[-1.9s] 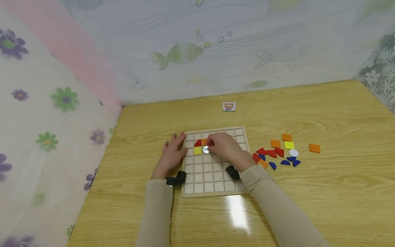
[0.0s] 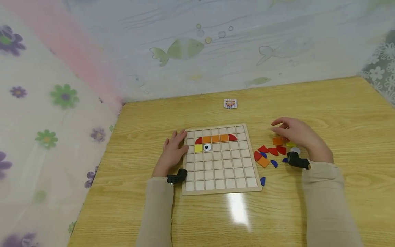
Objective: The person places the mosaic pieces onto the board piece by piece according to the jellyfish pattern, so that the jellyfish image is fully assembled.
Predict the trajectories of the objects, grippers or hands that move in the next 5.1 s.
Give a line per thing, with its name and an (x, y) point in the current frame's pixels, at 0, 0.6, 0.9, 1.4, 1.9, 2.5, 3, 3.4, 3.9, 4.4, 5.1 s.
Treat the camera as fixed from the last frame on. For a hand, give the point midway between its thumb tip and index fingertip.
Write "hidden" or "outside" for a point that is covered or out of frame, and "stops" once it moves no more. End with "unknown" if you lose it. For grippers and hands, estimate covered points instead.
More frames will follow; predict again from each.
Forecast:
white round eye piece: (295, 150) (295, 150) (295, 151) (288, 150) (282, 149) (278, 151) (270, 146) (264, 149) (257, 151) (246, 144) (230, 143)
right hand: (270, 128) (281, 141) (288, 147) (284, 150) (279, 150) (274, 152) (266, 149) (260, 150) (254, 149) (243, 145) (227, 142)

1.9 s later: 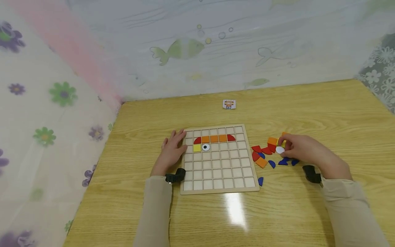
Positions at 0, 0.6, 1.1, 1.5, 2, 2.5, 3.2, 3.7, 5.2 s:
white round eye piece: (280, 150) (276, 152) (268, 147) (262, 149) (255, 151) (245, 144) (228, 143) (223, 146) (224, 146)
right hand: (277, 151) (272, 152) (265, 149) (259, 150) (252, 149) (241, 145) (225, 142) (221, 144) (248, 136)

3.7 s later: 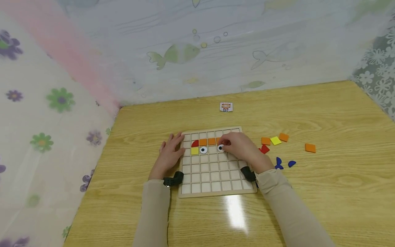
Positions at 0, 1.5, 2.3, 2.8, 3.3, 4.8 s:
yellow square tile: (275, 140) (275, 140) (275, 140) (276, 141) (273, 143) (232, 147)
right hand: (218, 146) (245, 138) (270, 137) (272, 142) (268, 145) (230, 145)

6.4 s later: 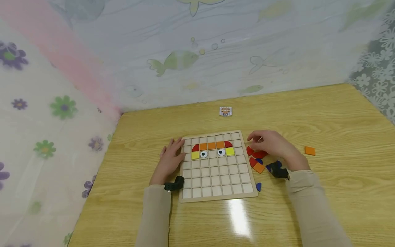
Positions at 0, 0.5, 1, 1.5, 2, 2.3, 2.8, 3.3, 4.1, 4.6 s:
red quarter-circle tile: (250, 151) (250, 151) (249, 150) (249, 149) (238, 151) (226, 154) (201, 158) (196, 162) stops
right hand: (247, 143) (250, 148) (246, 150) (246, 149) (233, 150) (221, 152) (196, 156) (191, 160) (190, 162) (191, 159)

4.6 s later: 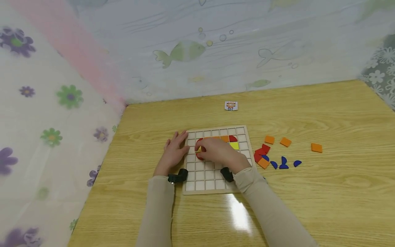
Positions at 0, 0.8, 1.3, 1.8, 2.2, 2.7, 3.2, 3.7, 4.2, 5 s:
orange square tile: (317, 148) (317, 148) (310, 146) (303, 145) (299, 145) (291, 143) (286, 143) (277, 139) (250, 141) (225, 146)
right hand: (195, 153) (233, 138) (273, 132) unknown

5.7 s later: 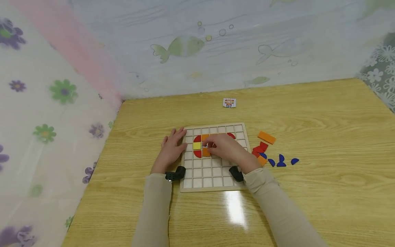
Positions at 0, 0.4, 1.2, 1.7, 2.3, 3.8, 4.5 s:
orange square tile: (271, 139) (271, 139) (271, 139) (270, 139) (269, 138) (250, 135) (224, 149)
right hand: (204, 149) (204, 152) (218, 143) (252, 136) (265, 137) (243, 132) (217, 144)

